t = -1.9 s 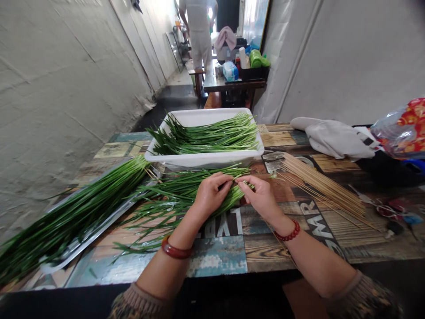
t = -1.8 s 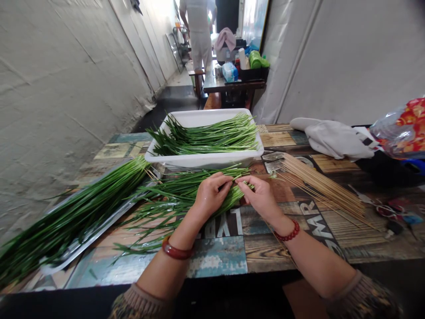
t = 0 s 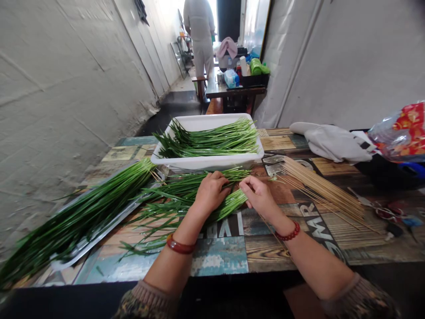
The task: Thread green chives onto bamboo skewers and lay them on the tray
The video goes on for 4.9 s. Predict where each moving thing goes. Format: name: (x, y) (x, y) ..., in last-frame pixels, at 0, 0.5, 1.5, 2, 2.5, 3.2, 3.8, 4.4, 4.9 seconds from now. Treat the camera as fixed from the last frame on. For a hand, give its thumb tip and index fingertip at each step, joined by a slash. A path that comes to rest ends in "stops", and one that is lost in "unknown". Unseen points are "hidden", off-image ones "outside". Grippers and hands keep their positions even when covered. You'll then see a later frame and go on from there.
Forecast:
left hand: (228, 188)/(230, 185) (233, 198)/(233, 199) (228, 181)/(233, 178) (231, 182)/(235, 183) (231, 183)/(234, 184) (233, 183)/(235, 187) (233, 184)/(236, 188) (233, 185)/(236, 187) (237, 188)/(239, 189)
right hand: (240, 183)/(242, 189) (237, 192)/(241, 196) (239, 185)/(236, 186) (241, 183)/(238, 183) (240, 185)/(237, 184) (240, 185)/(237, 185) (240, 185)/(237, 185) (241, 185)/(239, 178) (241, 183)/(241, 181)

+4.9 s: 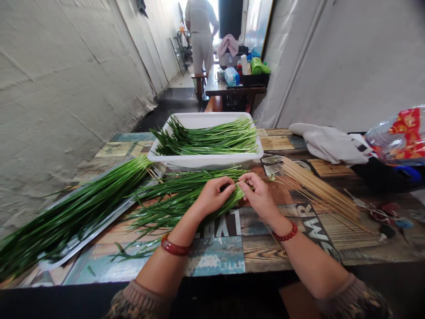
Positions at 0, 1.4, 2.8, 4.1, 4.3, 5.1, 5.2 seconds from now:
bamboo skewer: (265, 223) (266, 213) (265, 214) (265, 214) (266, 215) (264, 219) (265, 221)
bunch of green chives: (219, 208) (217, 198) (216, 198) (217, 199) (217, 198) (216, 204) (217, 206)
left hand: (235, 188)/(238, 189) (226, 178)/(227, 184) (223, 176)/(226, 179) (233, 183)/(231, 192) (232, 181)/(230, 192) (235, 185)/(228, 196) (237, 187)/(229, 198)
right hand: (240, 183)/(239, 181) (238, 190)/(240, 199) (238, 190)/(240, 200) (237, 191)/(239, 200) (238, 190)/(239, 200) (235, 190)/(235, 197) (236, 188)/(235, 189)

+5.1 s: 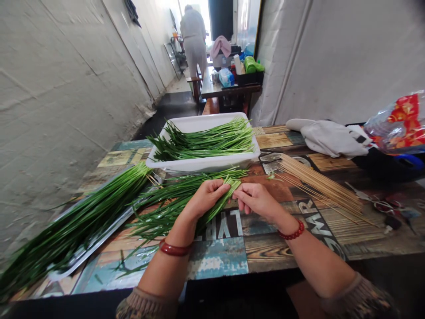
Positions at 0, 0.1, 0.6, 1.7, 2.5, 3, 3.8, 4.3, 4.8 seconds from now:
bamboo skewer: (264, 218) (265, 220) (263, 228) (261, 227) stops
left hand: (233, 186)/(227, 198) (234, 188)/(228, 200) (229, 186)/(230, 188) (221, 184)/(224, 185) (228, 183)/(231, 183) (227, 183)/(231, 182) (227, 184)/(232, 183) (228, 184)/(231, 185) (229, 185)/(232, 189)
right hand: (233, 191)/(235, 198) (234, 189)/(234, 190) (235, 189)/(237, 195) (235, 187)/(236, 192) (238, 184)/(233, 184) (237, 186)/(232, 183) (237, 186)/(232, 184) (236, 186)/(232, 185) (236, 186)/(236, 178)

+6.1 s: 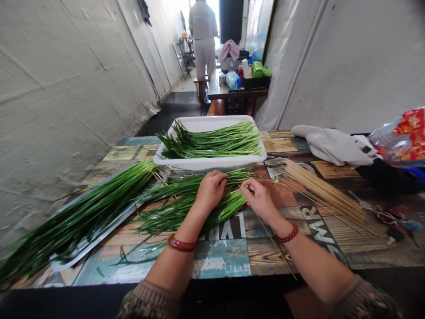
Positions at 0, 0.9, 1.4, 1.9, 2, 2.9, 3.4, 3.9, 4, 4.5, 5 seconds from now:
left hand: (225, 180)/(230, 179) (224, 183)/(228, 182) (230, 181)/(232, 184) (234, 183)/(234, 186) (235, 184)/(235, 187) (233, 185)/(234, 187) (236, 187)/(236, 190) (233, 184)/(234, 186) stops
right hand: (241, 187)/(241, 189) (241, 187)/(239, 186) (242, 186)/(238, 183) (241, 186)/(239, 183) (240, 185)/(239, 185) (269, 177)/(259, 174) (244, 184)/(242, 188) (264, 172)/(261, 178) (265, 174)/(263, 175) (267, 173)/(266, 174) (250, 186)/(249, 185)

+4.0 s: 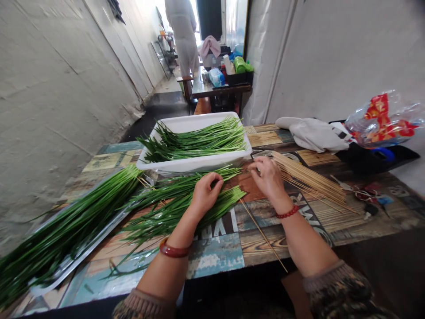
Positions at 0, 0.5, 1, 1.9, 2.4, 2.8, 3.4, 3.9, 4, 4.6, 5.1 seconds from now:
bamboo skewer: (259, 229) (259, 229) (259, 229) (259, 229) (256, 221) stops
left hand: (222, 181)/(222, 184) (221, 181)/(222, 184) (220, 181)/(221, 183) (217, 178)/(219, 181) (216, 177)/(220, 175) (220, 180)/(226, 178) (221, 180)/(226, 178) stops
right hand: (252, 169)/(250, 170) (254, 168)/(253, 169) (239, 182)/(238, 182) (237, 184)/(237, 181) (229, 186)/(228, 185) (231, 184)/(225, 180) (231, 183)/(226, 180) (231, 183)/(226, 180) (231, 183)/(226, 180) (231, 182)/(227, 182) (231, 183)/(229, 175)

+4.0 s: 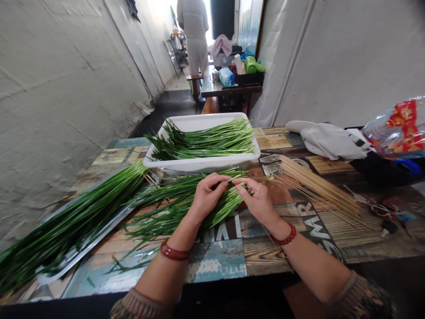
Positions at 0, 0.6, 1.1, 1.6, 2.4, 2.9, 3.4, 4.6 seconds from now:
left hand: (228, 182)/(233, 181) (229, 183)/(234, 183) (229, 183)/(232, 184) (229, 185)/(233, 186) (232, 190)/(232, 195) (222, 179)/(225, 179) (224, 181)/(224, 181) (228, 185)/(229, 184)

